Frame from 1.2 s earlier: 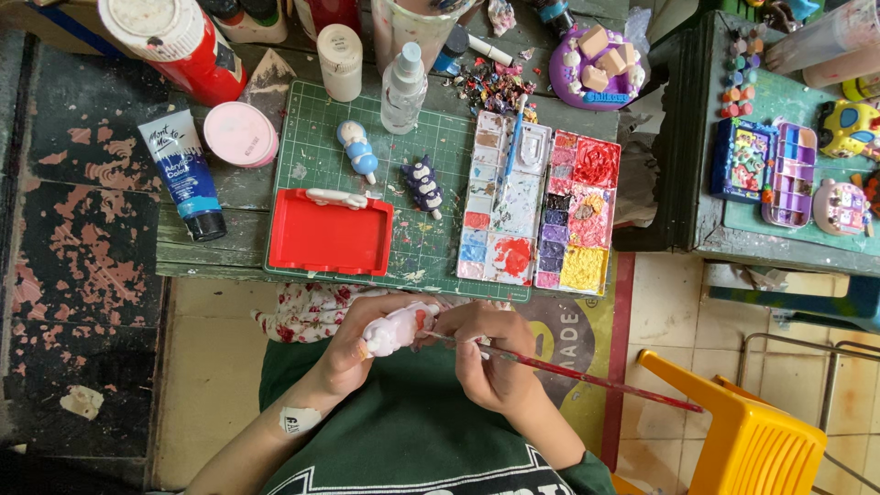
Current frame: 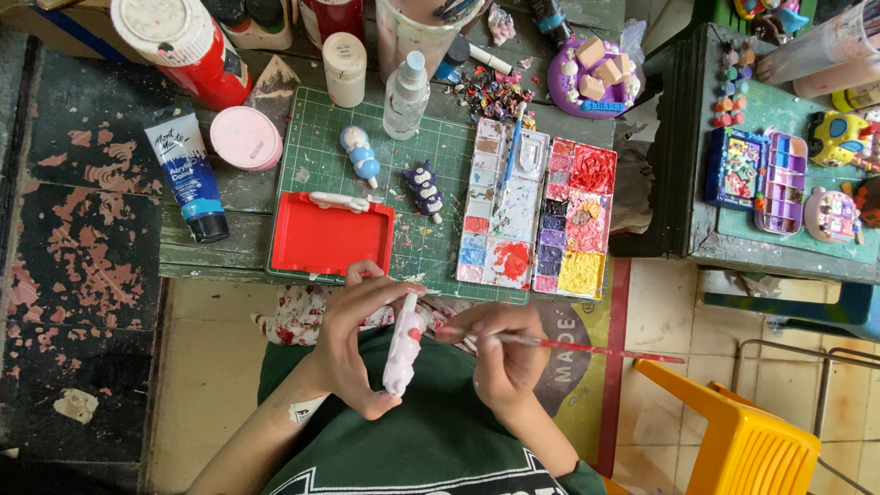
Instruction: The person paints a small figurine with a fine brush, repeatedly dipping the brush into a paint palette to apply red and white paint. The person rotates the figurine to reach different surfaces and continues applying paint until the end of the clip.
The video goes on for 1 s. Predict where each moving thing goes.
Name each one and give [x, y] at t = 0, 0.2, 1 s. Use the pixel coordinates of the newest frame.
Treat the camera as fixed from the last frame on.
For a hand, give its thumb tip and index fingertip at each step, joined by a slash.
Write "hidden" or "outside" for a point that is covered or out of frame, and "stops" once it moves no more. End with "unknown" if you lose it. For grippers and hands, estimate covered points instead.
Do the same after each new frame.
pale pink figurine: [404, 351] [405, 357] [367, 328]
red-handled fine paintbrush: [557, 345] [557, 366] [530, 352]
left hand: [401, 392]/[411, 285] [404, 395]/[411, 293] [313, 339]/[412, 304]
right hand: [484, 329]/[487, 324] [472, 346]/[476, 340] [461, 328]/[460, 320]

